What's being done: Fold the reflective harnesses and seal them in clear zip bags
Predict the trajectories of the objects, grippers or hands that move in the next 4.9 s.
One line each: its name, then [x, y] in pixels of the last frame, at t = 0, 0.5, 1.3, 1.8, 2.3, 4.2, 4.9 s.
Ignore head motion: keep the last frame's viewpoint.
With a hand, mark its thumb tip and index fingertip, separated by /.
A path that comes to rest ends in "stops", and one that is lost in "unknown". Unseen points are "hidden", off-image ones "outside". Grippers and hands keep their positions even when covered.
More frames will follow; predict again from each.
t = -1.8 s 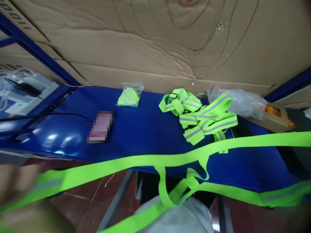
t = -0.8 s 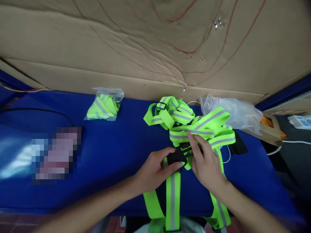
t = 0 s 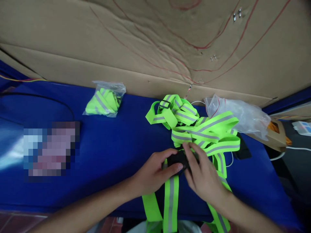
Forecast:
neon reflective harness with black back patch: [177, 176] [182, 187] [192, 175] [190, 173] [189, 179] [182, 179] [191, 186]
left hand: [184, 165]/[183, 163] [183, 179]/[181, 172] [196, 195]/[188, 158] [196, 188]/[203, 176] unknown
right hand: [189, 164]/[184, 144] [193, 202]/[184, 157] [200, 176]/[193, 141] [197, 177]/[190, 151] [193, 177]/[182, 174] [185, 193]/[179, 159] [186, 184]/[184, 153]

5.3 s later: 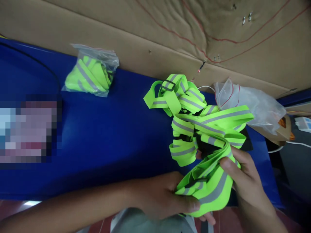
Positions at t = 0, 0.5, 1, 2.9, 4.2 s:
neon reflective harness with black back patch: [208, 178] [202, 179] [202, 186] [200, 176] [190, 175]
left hand: [211, 216]/[220, 224] [211, 208]/outside unknown
right hand: [216, 157]/[206, 145] [198, 156]/[186, 147] [199, 162]/[190, 148] [211, 160]/[199, 171] [186, 199]/[182, 152]

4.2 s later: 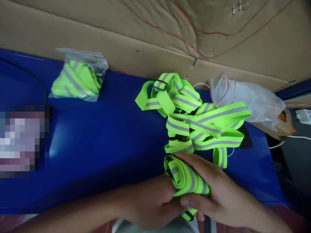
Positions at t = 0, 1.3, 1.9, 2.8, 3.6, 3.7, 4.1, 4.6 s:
neon reflective harness with black back patch: [186, 179] [193, 190] [188, 186] [191, 181] [197, 179] [196, 180] [191, 189] [187, 196]
left hand: [193, 209]/outside [203, 216]/outside [186, 215]/[180, 228] [203, 216]/[200, 210] [199, 217]/[192, 210] [201, 224]/[195, 214] outside/[196, 216] outside
right hand: [183, 205]/[176, 155] [191, 163]/[180, 152] [182, 207]/[175, 159] [191, 167]/[187, 151] [203, 155]/[192, 148] [201, 158]/[187, 152] [198, 162]/[196, 151] outside/[180, 154]

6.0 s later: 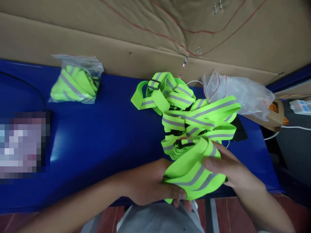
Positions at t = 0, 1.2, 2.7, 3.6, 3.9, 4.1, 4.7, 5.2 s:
neon reflective harness with black back patch: [194, 170] [190, 172] [188, 163] [179, 151] [178, 151] [174, 147] [185, 167] [185, 164]
clear zip bag with red seal line: hidden hidden hidden hidden hidden hidden [228, 76] [195, 115]
left hand: [195, 198]/[193, 208] [191, 197]/[189, 208] [186, 181]/[186, 140] [186, 168]/[179, 137] [184, 161]/[181, 143] [180, 152]/[179, 141] [191, 187]/[190, 153] [191, 177]/[183, 143]
right hand: [201, 161]/[182, 142] [201, 146]/[199, 140] [190, 187]/[189, 146] [182, 161]/[184, 137] [188, 166]/[186, 137] [250, 84]/[235, 93] [233, 110]/[227, 105] [204, 138]/[202, 138]

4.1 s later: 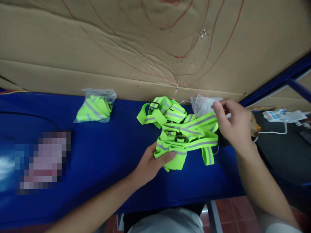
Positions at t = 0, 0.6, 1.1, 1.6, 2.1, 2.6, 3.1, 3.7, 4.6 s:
neon reflective harness with black back patch: [172, 150] [181, 163] [182, 164] [180, 160] [173, 155] [173, 151] [174, 155] [175, 153] [172, 157]
clear zip bag with red seal line: hidden [203, 100] [186, 126] [182, 134] [178, 133] [171, 129] [163, 132] [162, 135] [154, 143]
left hand: [177, 152]/[176, 146] [185, 175]/[184, 154] [186, 171]/[180, 148] [186, 165]/[182, 148] [176, 154]/[170, 148] [174, 159]/[167, 138] [166, 151]/[166, 140] [174, 156]/[168, 139] [177, 166]/[171, 138]
right hand: [214, 104]/[210, 110] [210, 120]/[207, 117] [195, 143]/[193, 142] [198, 155]/[194, 153] [194, 159]/[186, 160] [177, 166]/[177, 144] [178, 167]/[173, 155] [178, 164]/[173, 149] [183, 159]/[178, 159]

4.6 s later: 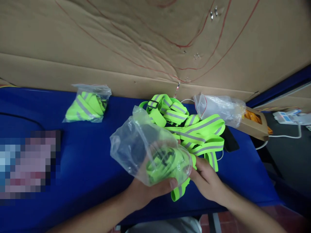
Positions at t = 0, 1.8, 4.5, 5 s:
neon reflective harness with black back patch: [170, 167] [188, 173] [165, 203] [164, 200]
clear zip bag with red seal line: [150, 150] [168, 177] [168, 203] [167, 198]
left hand: [175, 182]/[170, 145] [164, 156]/[175, 154] [186, 206]/[190, 195] [185, 196]/[188, 191]
right hand: [183, 169]/[178, 169] [197, 178]/[190, 155] [182, 177]/[179, 176] [185, 180]/[185, 178]

